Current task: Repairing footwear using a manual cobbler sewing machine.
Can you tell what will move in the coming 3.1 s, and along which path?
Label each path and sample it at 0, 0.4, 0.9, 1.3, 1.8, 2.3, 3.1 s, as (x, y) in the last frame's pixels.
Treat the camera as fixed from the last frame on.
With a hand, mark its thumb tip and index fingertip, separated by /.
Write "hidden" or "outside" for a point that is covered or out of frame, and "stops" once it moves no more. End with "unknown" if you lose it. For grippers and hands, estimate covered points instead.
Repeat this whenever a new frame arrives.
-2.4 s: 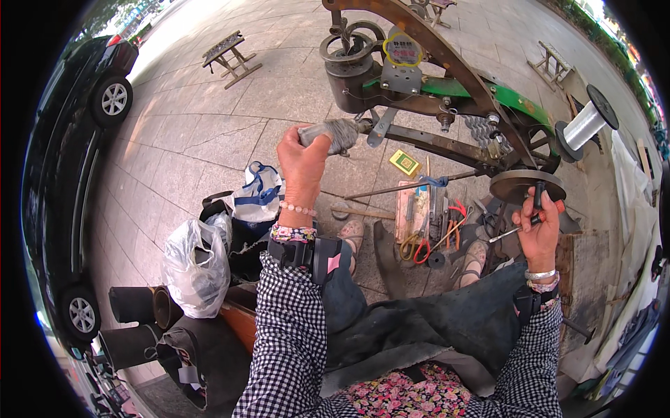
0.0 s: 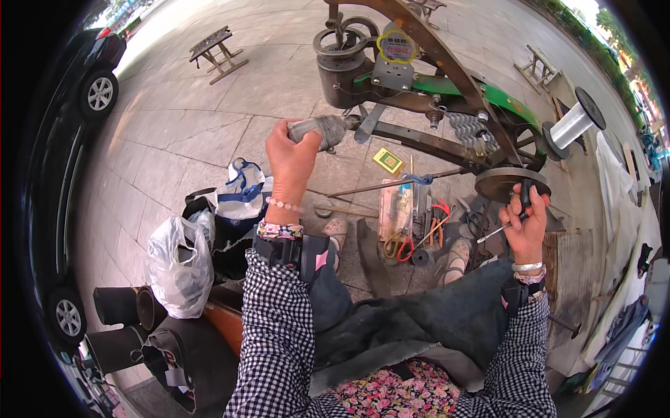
cloth-wrapped oil bottle: (321, 131) (311, 132) (322, 148) (383, 175) (402, 177) (402, 175) (445, 191)
left hand: (314, 131)/(306, 125) (306, 131)/(297, 124) (316, 155)/(311, 145) (371, 181)/(372, 169) (395, 183)/(394, 174) (398, 183)/(397, 175) (450, 194)/(438, 192)

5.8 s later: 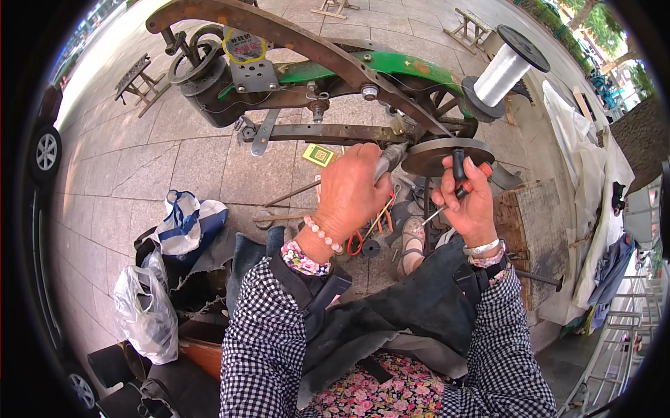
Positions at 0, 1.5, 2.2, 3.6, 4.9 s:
cloth-wrapped oil bottle: (385, 161) (354, 181) (361, 183) (369, 182) (366, 178)
red-handled screwdriver: hidden (457, 195) (456, 193) (485, 199) (487, 200)
left hand: (382, 175)/(376, 155) (352, 198)/(348, 189) (361, 201)/(355, 191) (371, 201)/(359, 185) (366, 198)/(359, 185)

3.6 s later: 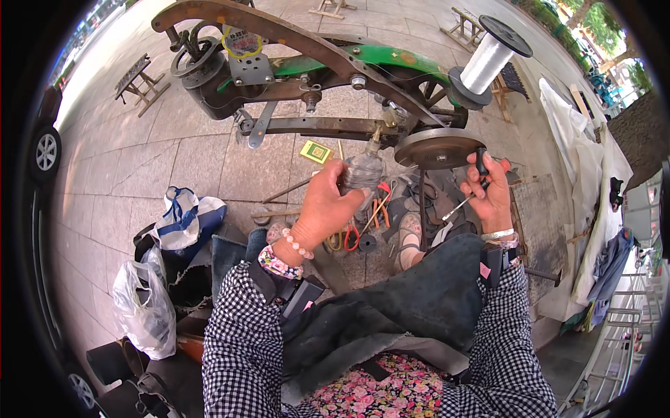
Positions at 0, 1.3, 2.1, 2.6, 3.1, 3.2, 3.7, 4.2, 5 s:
cloth-wrapped oil bottle: (362, 172) (358, 169) (356, 175) (365, 187) (320, 185) (265, 216) (161, 333) (173, 308) (177, 299)
red-handled screwdriver: (478, 189) (481, 191) (485, 210) (435, 191) (435, 182) (436, 179) (431, 176) (434, 177) (439, 178)
left hand: (364, 190)/(352, 176) (359, 187)/(352, 175) (351, 195)/(355, 172) (362, 208)/(371, 180) (314, 210)/(305, 187) (277, 238)/(262, 218) (174, 335)/(163, 327) (182, 316)/(174, 304) (178, 304)/(172, 294)
right hand: (487, 155)/(475, 161) (487, 157)/(476, 163) (494, 193)/(486, 198) (420, 193)/(418, 188) (416, 183)/(413, 179) (419, 179)/(417, 174) (416, 173)/(413, 168) unknown

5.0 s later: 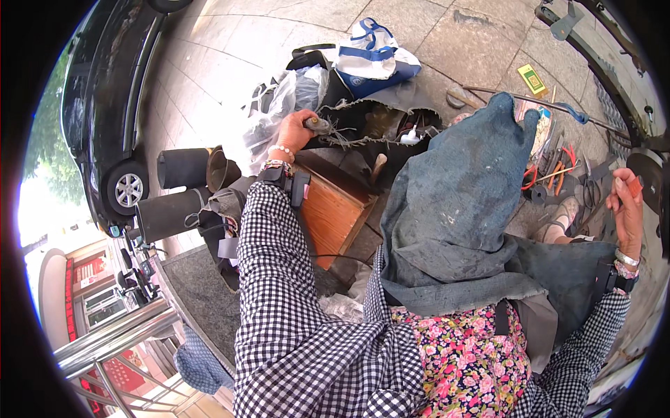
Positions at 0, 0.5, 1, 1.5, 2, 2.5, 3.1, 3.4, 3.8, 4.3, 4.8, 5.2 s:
cloth-wrapped oil bottle: (317, 125) (331, 124) (327, 137) (327, 134) (336, 137) hidden hidden hidden hidden hidden hidden hidden
red-handled screwdriver: (628, 190) (626, 191) (626, 190) (626, 189) (626, 190) (624, 192) (619, 188) (611, 184) (602, 173) (599, 158) (592, 145) (504, 21)
left hand: (315, 130)/(315, 118) (322, 126)/(329, 117) (325, 143)/(329, 133) (332, 135)/(318, 127) (341, 134)/(336, 134) (334, 157)/(333, 142) (338, 151)/(337, 136) (340, 164)/(334, 141) (392, 98)/(381, 107) (575, 117)/(564, 106) (576, 99)/(586, 125) (507, 3)/(517, 13)

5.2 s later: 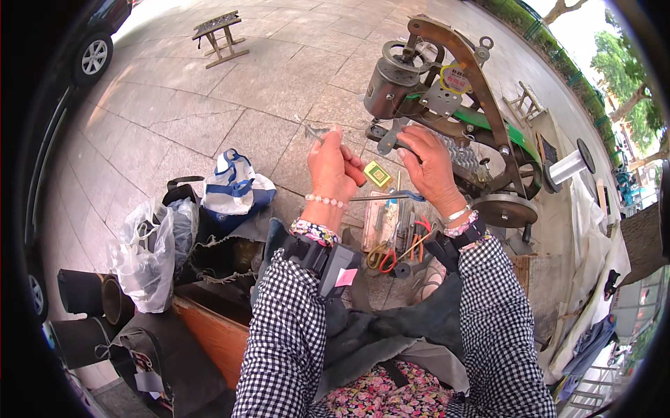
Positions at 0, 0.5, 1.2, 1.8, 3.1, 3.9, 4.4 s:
red-handled screwdriver: (333, 149) (354, 141) (353, 133) (343, 142) (356, 163) stops
left hand: (336, 131)/(345, 138) (365, 121)/(361, 127) (366, 122)/(365, 122) (358, 132)/(354, 130) (369, 151)/(367, 152) stops
right hand: (407, 155)/(405, 138) (396, 156)/(404, 132) (421, 168)/(426, 148) (518, 222)/(525, 213) (431, 177)/(432, 148) (402, 163)/(404, 123) (403, 160)/(401, 123)

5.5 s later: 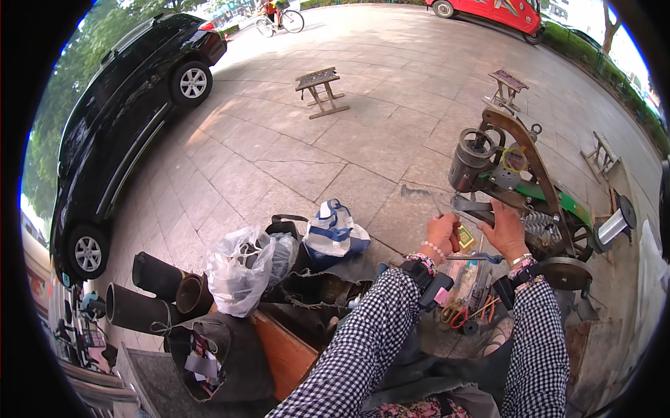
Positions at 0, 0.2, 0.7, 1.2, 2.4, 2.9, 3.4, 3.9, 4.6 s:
red-handled screwdriver: (446, 225) (446, 223) (448, 226) (449, 225) (433, 220) (423, 218) (435, 223) (434, 218) (442, 222)
left hand: (457, 214)/(456, 217) (459, 214)/(458, 217) (459, 214)/(459, 217) (460, 214)/(458, 216) (440, 207)/(440, 211) (425, 202)/(425, 205) (438, 203)/(438, 209) (441, 203)/(440, 208) (445, 205)/(445, 209)
right hand: (484, 226)/(495, 199) (493, 230)/(500, 204) (497, 228)/(506, 206) (497, 226)/(507, 213) (527, 261)/(535, 241) (575, 279)/(595, 264) (495, 220)/(502, 205) (488, 203)/(489, 198) (508, 202)/(506, 209)

